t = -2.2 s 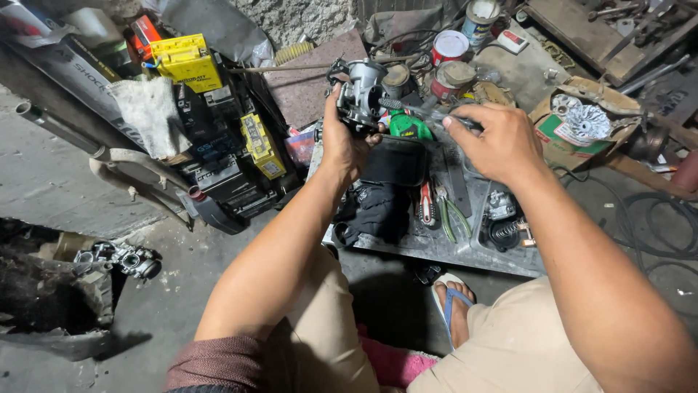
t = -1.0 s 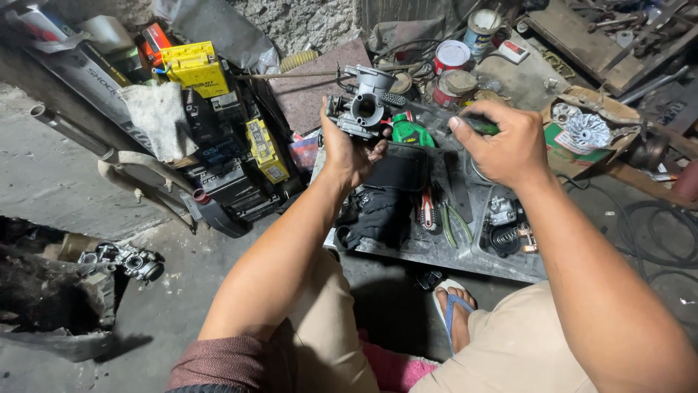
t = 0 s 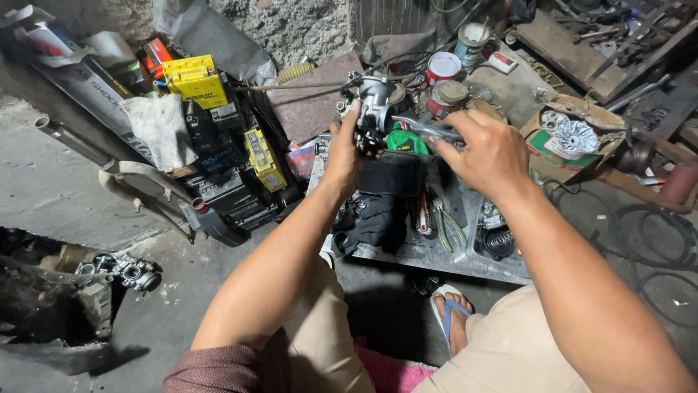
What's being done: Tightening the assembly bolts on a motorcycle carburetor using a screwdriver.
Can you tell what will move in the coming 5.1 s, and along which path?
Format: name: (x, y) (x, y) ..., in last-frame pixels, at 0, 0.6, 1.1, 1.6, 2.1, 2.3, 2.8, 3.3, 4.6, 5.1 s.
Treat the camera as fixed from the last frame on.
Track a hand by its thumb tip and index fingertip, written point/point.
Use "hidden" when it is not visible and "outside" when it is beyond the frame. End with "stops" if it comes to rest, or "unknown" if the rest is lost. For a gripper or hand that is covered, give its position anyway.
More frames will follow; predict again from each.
left hand: (356, 103)/(352, 117) (369, 103)/(358, 107) (375, 110)/(360, 110) (375, 108)/(355, 108) (386, 110)/(365, 109) (385, 112)/(366, 112) (380, 111)/(359, 108) (384, 113)/(364, 110) (369, 107)/(355, 110) (359, 102)/(351, 110)
right hand: (438, 145)/(449, 125) (440, 137)/(452, 129) (440, 132)/(450, 131) (432, 146)/(446, 136) (434, 135)/(450, 135) (434, 135)/(448, 135) (434, 148)/(442, 140) (435, 138)/(438, 151) (432, 143)/(442, 140) (434, 139)/(444, 138)

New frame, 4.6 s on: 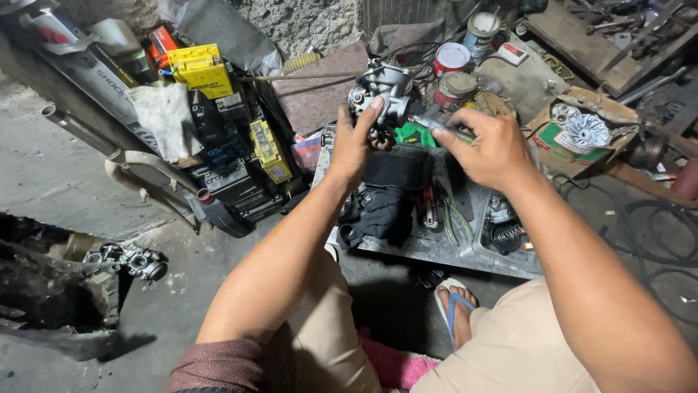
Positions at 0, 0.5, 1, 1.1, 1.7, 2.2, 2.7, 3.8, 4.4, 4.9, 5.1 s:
silver motorcycle carburetor: (382, 97) (372, 95) (365, 95) (366, 94) (386, 103) (389, 104) (390, 107) (379, 104) (377, 111) stops
small wire brush with green-black handle: (442, 128) (439, 124) (442, 130) (442, 130) (443, 126) (442, 131) (445, 134) (462, 105) (454, 113) (444, 163) (439, 179)
left hand: (378, 98)/(363, 100) (368, 92)/(359, 100) (359, 90)/(351, 102) (358, 92)/(348, 103) (388, 106)/(368, 105) (393, 112)/(371, 110) (397, 117)/(375, 114) (390, 139)/(351, 75) (382, 143)/(357, 79) (389, 140)/(356, 81) (394, 140)/(361, 82)
right hand: (441, 135)/(452, 133) (443, 131)/(453, 131) (452, 128)/(460, 153) (449, 130)/(458, 152) (443, 135)/(461, 124) (440, 134)/(457, 147) (446, 133)/(448, 140) (480, 113)/(485, 103) (474, 121)/(478, 112) (452, 176)/(457, 168) (447, 185)/(456, 181)

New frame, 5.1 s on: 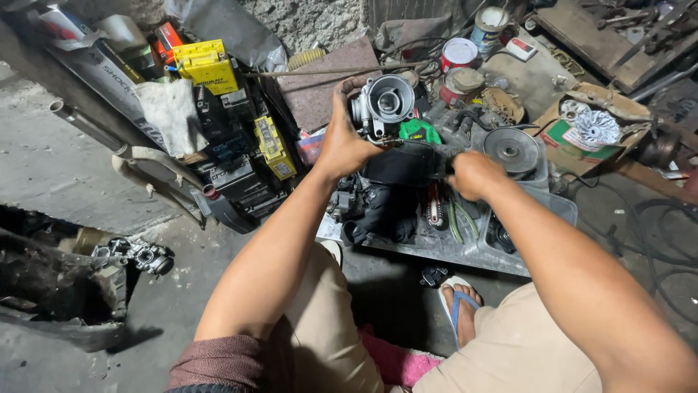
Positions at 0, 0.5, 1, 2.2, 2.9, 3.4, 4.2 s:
silver motorcycle carburetor: (382, 106) (388, 107) (389, 114) (393, 121) (394, 120) (394, 122) (400, 125)
small wire brush with green-black handle: (443, 175) (470, 125) (450, 110) (448, 130) (452, 128) (451, 133) (458, 138)
left hand: (397, 135)/(364, 77) (397, 144)/(370, 85) (382, 152)/(365, 96) (397, 149)/(378, 102) (399, 148)/(380, 99) (396, 149)/(380, 102) (403, 152)/(386, 102)
right hand: (451, 181)/(460, 177) (474, 132)/(476, 125) (467, 111)/(475, 105) (457, 137)/(465, 127) (452, 135)/(465, 126) (450, 136)/(467, 125) (450, 146)/(461, 135)

